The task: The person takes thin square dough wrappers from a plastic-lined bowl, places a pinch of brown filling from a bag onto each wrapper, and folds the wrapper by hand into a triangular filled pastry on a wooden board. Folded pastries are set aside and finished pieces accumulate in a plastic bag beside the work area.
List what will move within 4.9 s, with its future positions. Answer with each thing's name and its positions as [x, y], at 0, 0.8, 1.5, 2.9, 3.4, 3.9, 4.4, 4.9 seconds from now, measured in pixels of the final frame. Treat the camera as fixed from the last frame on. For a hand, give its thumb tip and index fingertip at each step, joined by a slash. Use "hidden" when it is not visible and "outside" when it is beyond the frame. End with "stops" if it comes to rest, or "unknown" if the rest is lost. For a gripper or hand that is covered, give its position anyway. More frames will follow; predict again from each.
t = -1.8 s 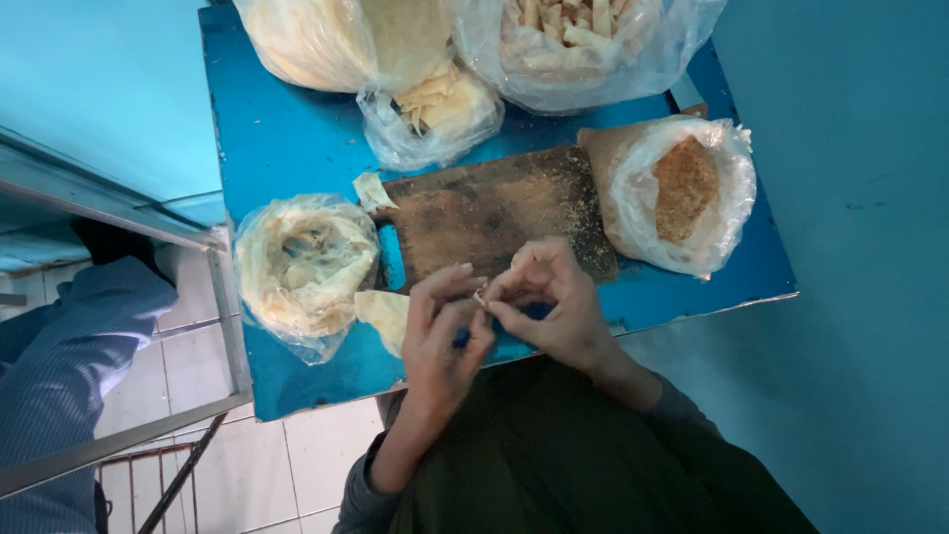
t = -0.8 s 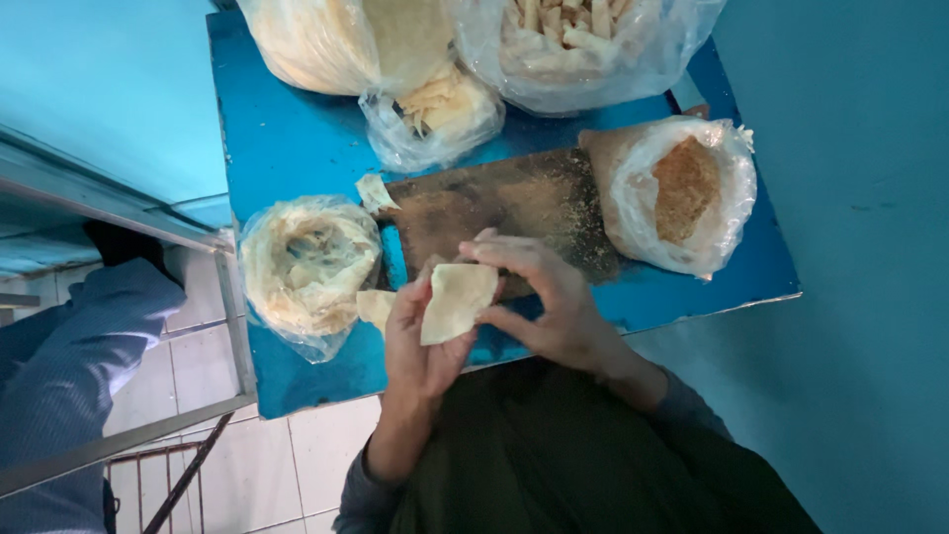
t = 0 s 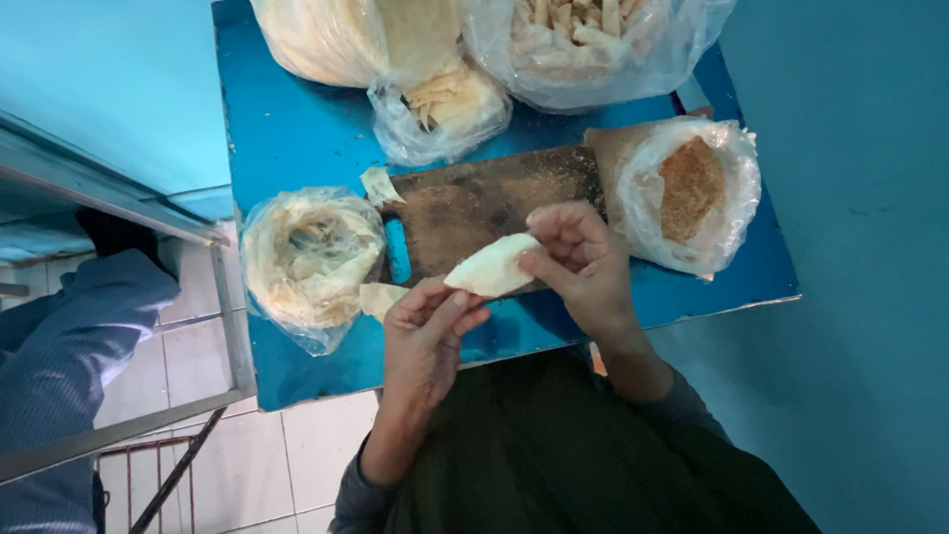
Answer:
thin pale dough wrapper: [494, 267] [483, 278] [483, 285] [485, 276] [528, 296] [510, 284] [505, 287] [498, 289]
left hand: [456, 296]/[461, 279] [480, 308]/[467, 274] [478, 305]/[455, 281] [477, 305]/[481, 283] [501, 319]/[485, 262] [509, 311]/[488, 268] [497, 314]/[475, 284] [495, 309]/[460, 284]
right hand: [526, 258]/[537, 224] [513, 292]/[523, 258] [513, 284]/[534, 254] [515, 309]/[522, 272] [550, 281]/[556, 247] [534, 310]/[552, 272] [526, 301]/[546, 260] [525, 300]/[540, 263]

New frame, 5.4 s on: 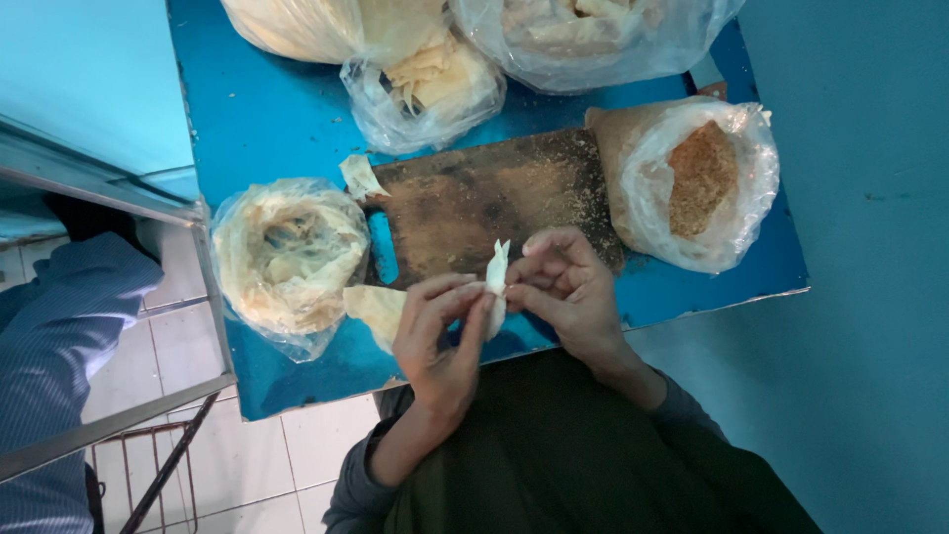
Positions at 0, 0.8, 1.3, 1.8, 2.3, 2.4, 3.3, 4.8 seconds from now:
thin pale dough wrapper: [497, 282] [480, 280] [465, 273] [463, 274] [474, 270] [478, 273] [483, 271] [475, 279]
left hand: [487, 301]/[477, 288] [471, 309]/[473, 300] [475, 303]/[466, 296] [470, 300]/[462, 293] [476, 301]/[472, 294] [476, 301]/[474, 295] [484, 304]/[477, 299] [463, 294]/[443, 284]
right hand: [518, 290]/[532, 248] [511, 306]/[533, 261] [491, 305]/[509, 281] [495, 300]/[518, 264] [503, 290]/[529, 248] [507, 287]/[532, 244] [498, 294]/[523, 266] [522, 274]/[528, 233]

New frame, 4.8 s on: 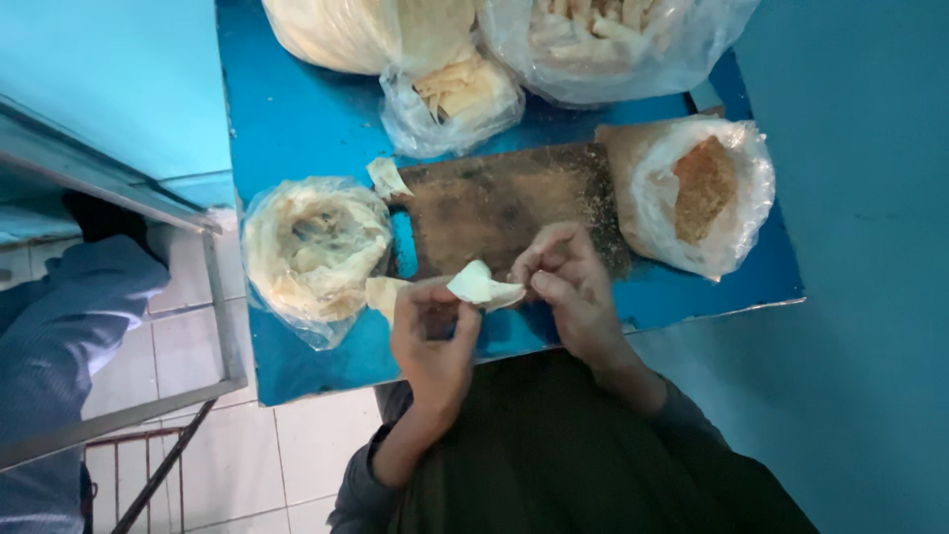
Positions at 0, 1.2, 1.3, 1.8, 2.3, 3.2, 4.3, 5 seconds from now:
thin pale dough wrapper: [483, 286] [470, 260] [466, 270] [513, 245] [475, 228] [499, 208] [503, 240] [481, 234]
thin pale dough wrapper: hidden [433, 283] [425, 330] [402, 303] [405, 318] [387, 335] stops
left hand: [471, 301]/[452, 290] [446, 284]/[421, 275] [447, 289]/[432, 281] [394, 302]/[377, 290] [441, 333]/[427, 306] [543, 292]/[501, 247] [540, 292]/[496, 251] [526, 299]/[485, 253]
right hand: [530, 282]/[536, 243] [505, 239]/[483, 243] [497, 259]/[479, 248] [535, 238]/[532, 201] [496, 268]/[469, 236] [378, 212]/[348, 202] [375, 207]/[382, 205] [506, 249]/[479, 210]

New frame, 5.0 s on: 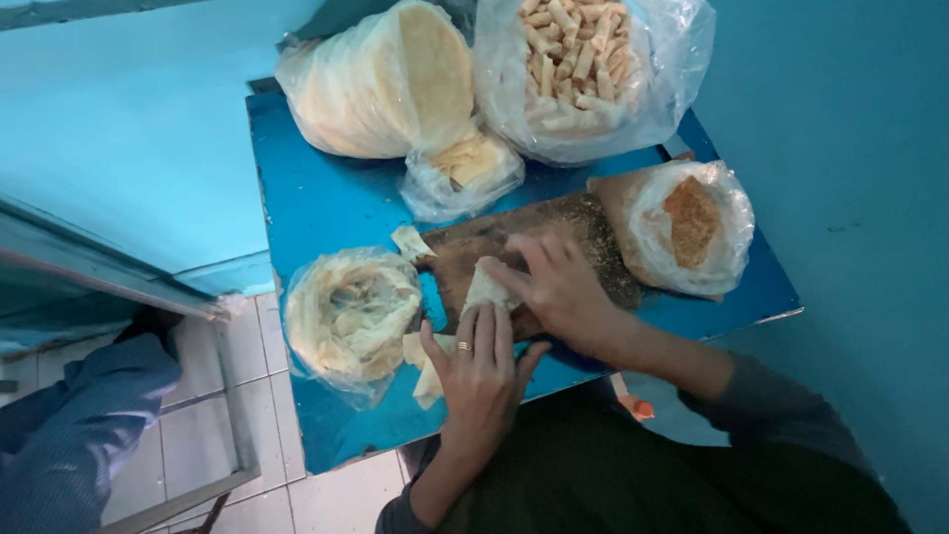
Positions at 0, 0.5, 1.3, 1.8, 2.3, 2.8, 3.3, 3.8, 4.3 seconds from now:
thin pale dough wrapper: [491, 288] [490, 290] [488, 293] [476, 292] [463, 296] [470, 297] [474, 291] stops
left hand: [542, 345]/[497, 305] [545, 339]/[509, 309] [549, 337]/[509, 309] [513, 343]/[476, 317] [472, 346]/[459, 334] [442, 328]/[426, 317] [452, 321]/[446, 312] [463, 322]/[457, 317] [461, 333]/[464, 298]
right hand: [516, 299]/[487, 266] [438, 288]/[388, 296] [486, 277]/[456, 297] [520, 310]/[494, 278] [637, 238]/[636, 203] [650, 248]/[657, 211] [491, 295]/[496, 256] [495, 311]/[477, 285] [510, 289]/[504, 247]

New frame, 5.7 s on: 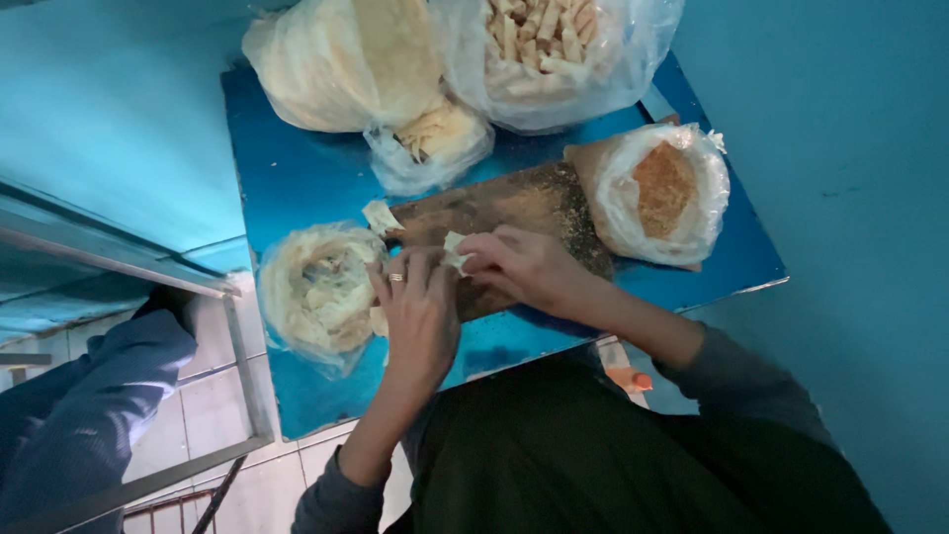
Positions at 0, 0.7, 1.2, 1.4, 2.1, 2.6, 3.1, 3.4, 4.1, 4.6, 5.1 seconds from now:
right hand: [478, 281]/[467, 249] [477, 271]/[462, 244] [461, 275]/[449, 248] [466, 271]/[453, 243] [472, 288]/[467, 274] [475, 282]/[472, 264] [474, 274]/[477, 261] [475, 289]/[471, 273] [471, 296]/[470, 276] [470, 278]/[473, 271] [473, 274]/[474, 261]

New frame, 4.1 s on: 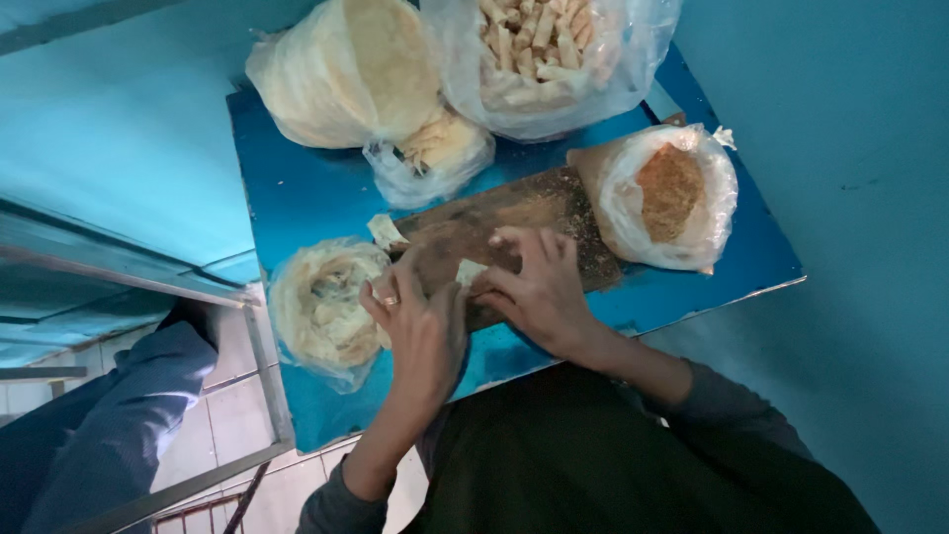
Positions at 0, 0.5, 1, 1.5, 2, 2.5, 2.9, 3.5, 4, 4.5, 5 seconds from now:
thin pale dough wrapper: [469, 274] [466, 271] [469, 269] [472, 269] [465, 267] [469, 256] [483, 291] [483, 297] [478, 298] hidden hidden
thin pale dough wrapper: hidden hidden hidden hidden hidden [439, 344] [439, 344] [439, 344] [439, 344] [439, 344] [415, 346]
left hand: [458, 297]/[453, 287] [471, 299]/[461, 283] [464, 284]/[456, 275] [456, 283]/[458, 259] [442, 281]/[453, 252] [421, 300]/[425, 267] [471, 305]/[466, 285] [474, 312]/[469, 290] [488, 315]/[469, 284] [385, 350]/[359, 332] [414, 362]/[406, 357]
right hand: [481, 302]/[479, 282] [479, 284]/[482, 276] [482, 280]/[482, 267] [484, 282]/[485, 267] [475, 263]/[474, 246] [482, 261]/[481, 240] [495, 301]/[489, 275] [494, 311]/[479, 267] [496, 287]/[483, 278] [506, 205]/[498, 183] [431, 361]/[434, 338]

